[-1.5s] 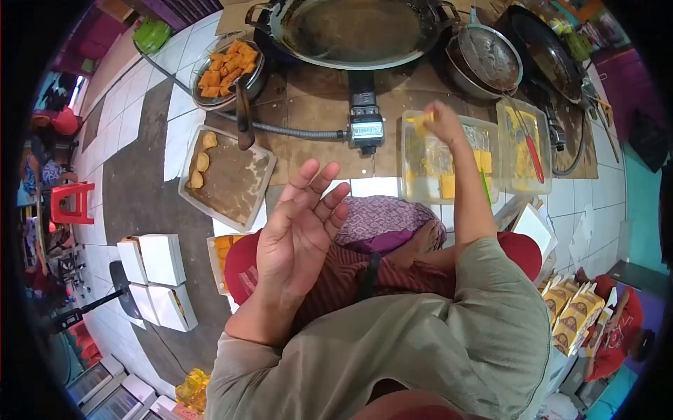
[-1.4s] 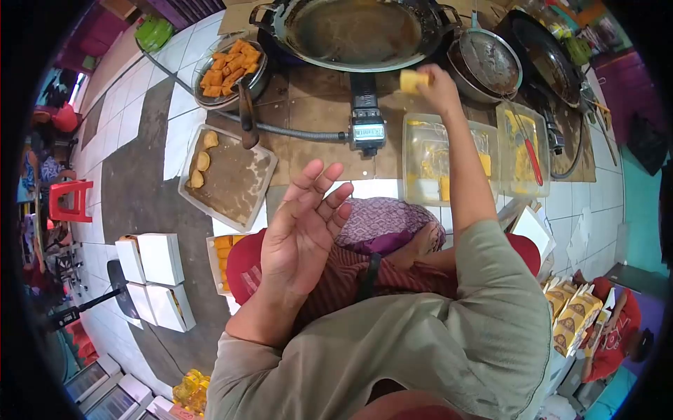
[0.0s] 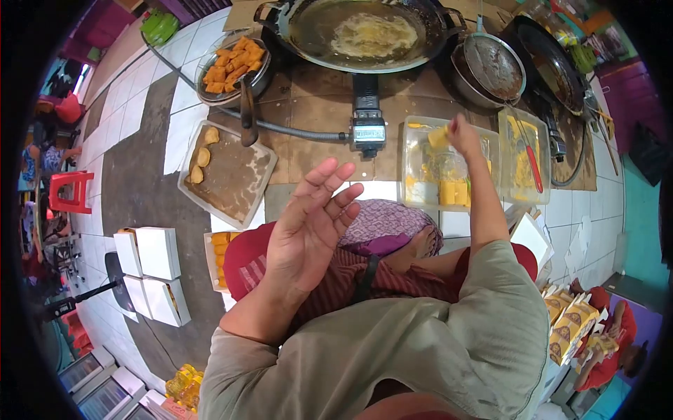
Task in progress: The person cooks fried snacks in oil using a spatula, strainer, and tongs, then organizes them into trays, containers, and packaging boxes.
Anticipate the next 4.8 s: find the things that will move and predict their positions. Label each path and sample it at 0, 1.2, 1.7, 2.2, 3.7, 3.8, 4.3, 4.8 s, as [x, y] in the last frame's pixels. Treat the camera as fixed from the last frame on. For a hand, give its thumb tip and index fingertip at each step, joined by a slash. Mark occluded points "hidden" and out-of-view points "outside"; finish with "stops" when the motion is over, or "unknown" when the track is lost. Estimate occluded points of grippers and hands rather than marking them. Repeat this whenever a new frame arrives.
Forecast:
pale yellow uncooked roll: hidden [472, 164] [464, 146] [361, 60] hidden hidden hidden hidden
pale yellow uncooked roll: hidden hidden hidden hidden [484, 166] [483, 165] [475, 173] [439, 58]
left hand: [316, 191]/[331, 162] [353, 176]/[358, 150] [349, 178]/[356, 154] [304, 193]/[319, 161] [370, 184]/[375, 158] [359, 178]/[363, 155] [369, 170]/[368, 149] [351, 180]/[361, 157]
right hand: [450, 130]/[454, 125] [468, 165]/[479, 161] [459, 150]/[468, 140] [364, 48]/[378, 59] [473, 171]/[477, 172] [475, 171]/[484, 169] [478, 175]/[483, 164] [446, 57]/[448, 49]

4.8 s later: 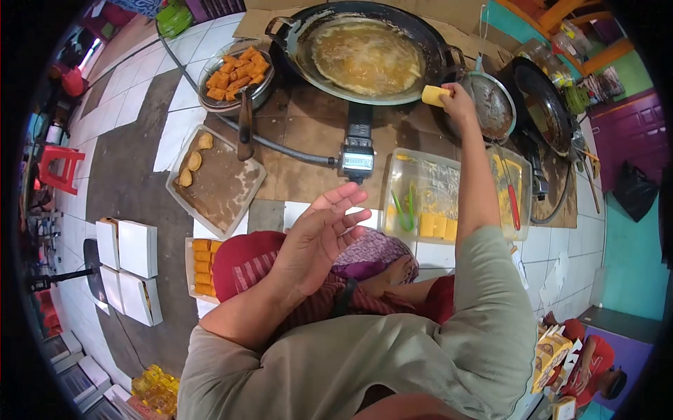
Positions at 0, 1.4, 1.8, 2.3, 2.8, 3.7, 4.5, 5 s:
wire strainer with wooden handle: [239, 87] [226, 105] [227, 156] [216, 162] [248, 108] [241, 85] stops
green plastic tongs: [405, 210] [405, 210] [405, 210] [405, 210] [405, 210] [405, 210] [428, 200] [283, 229]
batch of golden fried rolls: [236, 75] [216, 94] [222, 148] [219, 179] [215, 189] stops
left hand: [340, 209]/[351, 188] [220, 297]/[226, 264] [237, 304]/[244, 269] [226, 302]/[233, 268] [236, 309]/[250, 276] [244, 308]/[263, 269] [284, 379]/[300, 353] outside
right hand: [442, 95]/[444, 88] [256, 185]/[258, 192] [279, 248]/[271, 232] [283, 288]/[284, 246] [283, 256]/[281, 227] [360, 187]/[366, 178] [419, 213]/[433, 198] [288, 241]/[310, 213]

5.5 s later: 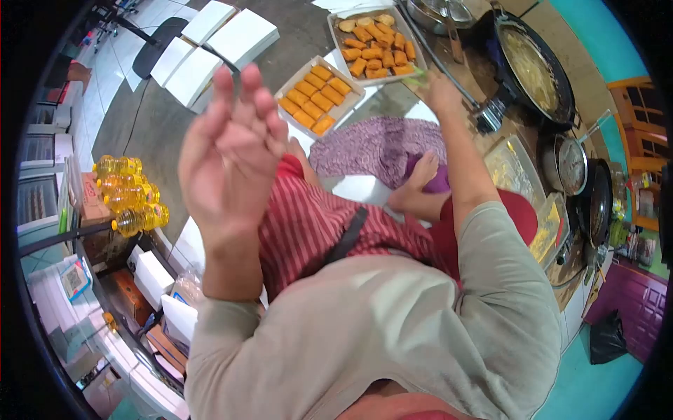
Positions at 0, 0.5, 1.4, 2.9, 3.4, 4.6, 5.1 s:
green plastic tongs: [417, 77] [376, 58] [305, 90] [351, 56] [358, 45] [307, 73] [304, 79]
golden fried roll: hidden [375, 71] [293, 93] [287, 103] stops
golden fried roll: hidden [349, 51] [349, 51] [349, 51] [352, 41] [295, 83] [293, 84]
left hand: [210, 114]/[224, 73] [224, 60]/[240, 37] [189, 76]/[201, 55] [193, 75]/[208, 51] [219, 52]/[235, 32] [285, 112]/[286, 101] [285, 110]/[285, 99]
right hand: [422, 88]/[430, 73] [385, 61]/[387, 59] [311, 100]/[314, 88] [355, 69]/[362, 55] [362, 51]/[366, 43] [323, 71]/[308, 68] [307, 77]/[309, 77]

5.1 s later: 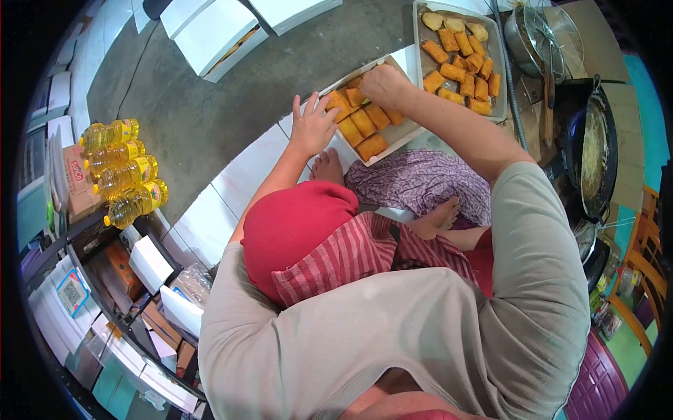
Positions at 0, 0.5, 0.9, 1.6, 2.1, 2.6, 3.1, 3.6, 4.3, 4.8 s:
green plastic tongs: [374, 97] [366, 98] [363, 97] [374, 99] [361, 99] [370, 99] [389, 99] [360, 103] [367, 101] [365, 100]
left hand: [336, 126]/[339, 110] [338, 125]/[340, 110] [338, 125]/[341, 110] [339, 119]/[335, 97] [339, 120]/[334, 89] [338, 121]/[336, 107] stops
right hand: [377, 93]/[379, 92] [374, 105]/[380, 94] [370, 103]/[376, 99] [381, 113]/[389, 96] [365, 108]/[380, 103] [372, 107]/[382, 97] [390, 97]/[392, 101] [368, 106]/[373, 109] [376, 115]/[380, 94] [370, 108]/[375, 96]

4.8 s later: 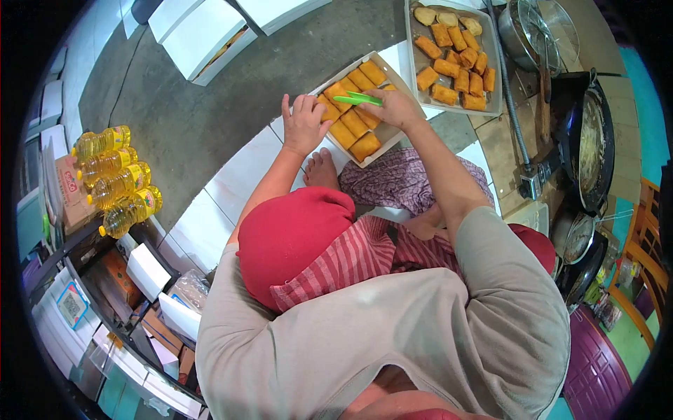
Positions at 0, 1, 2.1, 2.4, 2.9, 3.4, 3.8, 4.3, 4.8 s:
green plastic tongs: [357, 99] [439, 80] [446, 79] [440, 78] [383, 86] [386, 85] [436, 53] [433, 52] [386, 84]
golden fried roll: [426, 78] [429, 80] [433, 74] [430, 77] [373, 74] [356, 86] stops
golden fried roll: [427, 46] [427, 46] [427, 46] [427, 46] [427, 46] [427, 46] [427, 46] [424, 46] [372, 79]
left hand: [328, 123]/[324, 111] [147, 136]/[149, 118] [262, 158]/[304, 112] [241, 160]/[282, 111] [218, 195]/[254, 143] [204, 217]/[239, 165] [232, 184]/[278, 124] [249, 169]/[299, 104] [212, 207]/[254, 141]
right hand: [362, 107]/[368, 94] [453, 84]/[444, 73] [451, 87]/[457, 79] [447, 84]/[451, 76] [384, 94]/[395, 85] [392, 96]/[406, 80] [440, 60]/[449, 56] [443, 59]/[441, 62] [388, 96]/[400, 80]

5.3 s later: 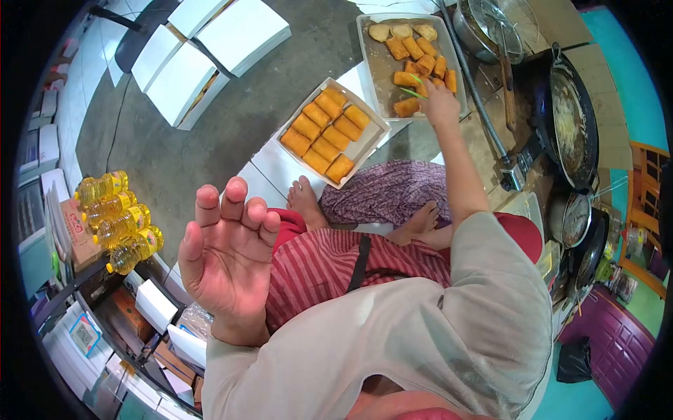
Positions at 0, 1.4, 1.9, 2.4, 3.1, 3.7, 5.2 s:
green plastic tongs: [413, 88] [378, 61] [373, 100] [360, 104] [388, 109] [410, 91] [336, 174]
golden fried roll: [407, 80] [374, 53] [347, 88] [334, 93] stops
left hand: [185, 230]/[205, 189] [210, 195]/[232, 159] [197, 216]/[223, 172] [177, 237]/[193, 193] [174, 243]/[189, 208] [197, 221]/[222, 179] [176, 269]/[187, 238]
right hand: [418, 98]/[430, 88] [382, 66]/[383, 73] [381, 97]/[379, 104] [370, 110]/[380, 110] [392, 119]/[400, 105] [418, 95]/[426, 107] [338, 166]/[332, 177]

